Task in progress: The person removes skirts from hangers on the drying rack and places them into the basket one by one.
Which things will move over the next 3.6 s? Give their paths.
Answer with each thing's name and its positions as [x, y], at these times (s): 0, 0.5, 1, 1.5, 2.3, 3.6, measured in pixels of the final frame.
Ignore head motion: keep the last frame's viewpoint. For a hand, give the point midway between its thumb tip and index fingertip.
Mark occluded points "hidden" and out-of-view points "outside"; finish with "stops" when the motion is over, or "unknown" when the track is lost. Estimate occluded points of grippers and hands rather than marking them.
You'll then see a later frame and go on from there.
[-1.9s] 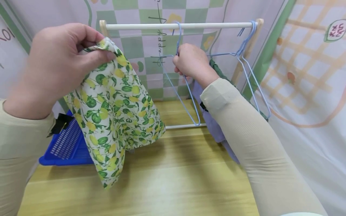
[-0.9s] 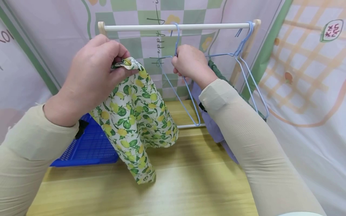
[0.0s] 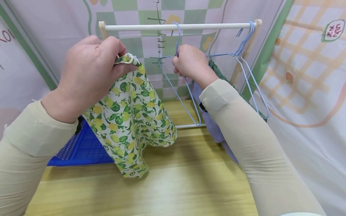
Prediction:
lemon-print skirt: [129, 114] [123, 125] [122, 127] [124, 126] [118, 120] [121, 112]
left hand: [134, 60] [134, 58] [138, 66] [143, 77] [135, 82] [131, 76]

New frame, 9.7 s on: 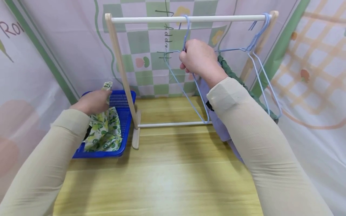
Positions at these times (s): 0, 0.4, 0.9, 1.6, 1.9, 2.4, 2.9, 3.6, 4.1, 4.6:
lemon-print skirt: [104, 127] [110, 128] [112, 132] [111, 135] [112, 136] [112, 135] [112, 136] [110, 130] stops
light blue wire hanger: [189, 80] [189, 81] [189, 81] [188, 81] [188, 81] [186, 81] [184, 82] stops
left hand: [117, 98] [127, 105] [128, 115] [133, 114] [134, 119] [135, 120] [134, 119] [135, 103] [131, 81] [135, 70]

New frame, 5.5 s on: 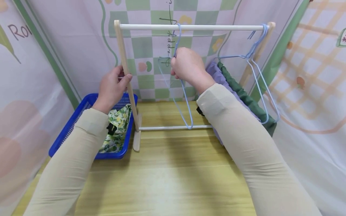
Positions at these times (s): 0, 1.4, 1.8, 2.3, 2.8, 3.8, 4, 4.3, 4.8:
light blue wire hanger: [178, 86] [159, 86] [160, 86] [163, 85] stops
purple skirt: [224, 87] [224, 87] [224, 87] [224, 87] [224, 87] [224, 87] [224, 87] [224, 87] [238, 115]
right hand: [181, 62] [161, 63] [160, 63] [164, 64] [175, 64] [234, 64] [244, 63] [253, 63] [257, 63]

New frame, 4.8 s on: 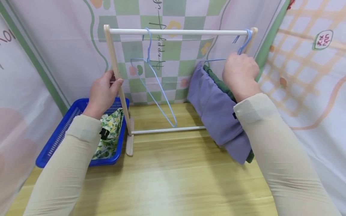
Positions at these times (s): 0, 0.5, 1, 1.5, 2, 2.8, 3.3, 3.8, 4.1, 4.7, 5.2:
light blue wire hanger: [232, 81] [231, 81] [228, 82] [224, 83] [222, 84] [215, 85] [208, 85] [204, 85] [202, 85] [195, 86] [192, 86]
purple skirt: [218, 113] [218, 113] [217, 114] [215, 113] [213, 114] [208, 115] [201, 115] [197, 115] [196, 117] [191, 119] [188, 118]
right hand: [242, 65] [246, 66] [245, 67] [237, 65] [234, 69] [224, 70] [218, 68] [212, 68] [210, 66] [202, 65] [197, 64]

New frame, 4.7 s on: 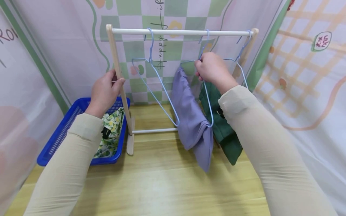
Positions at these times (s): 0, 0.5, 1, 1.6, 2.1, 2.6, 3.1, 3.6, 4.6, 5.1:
light blue wire hanger: [197, 86] [193, 86] [188, 86] [183, 86] [180, 86] [176, 86] stops
purple skirt: [193, 118] [190, 118] [185, 117] [180, 117] [178, 117] [175, 117] stops
left hand: [130, 76] [131, 77] [131, 77] [130, 77] [131, 77] [130, 77] [130, 76] [130, 75] [124, 73] [125, 77]
right hand: [204, 65] [199, 65] [194, 64] [188, 65] [184, 65] [181, 65] stops

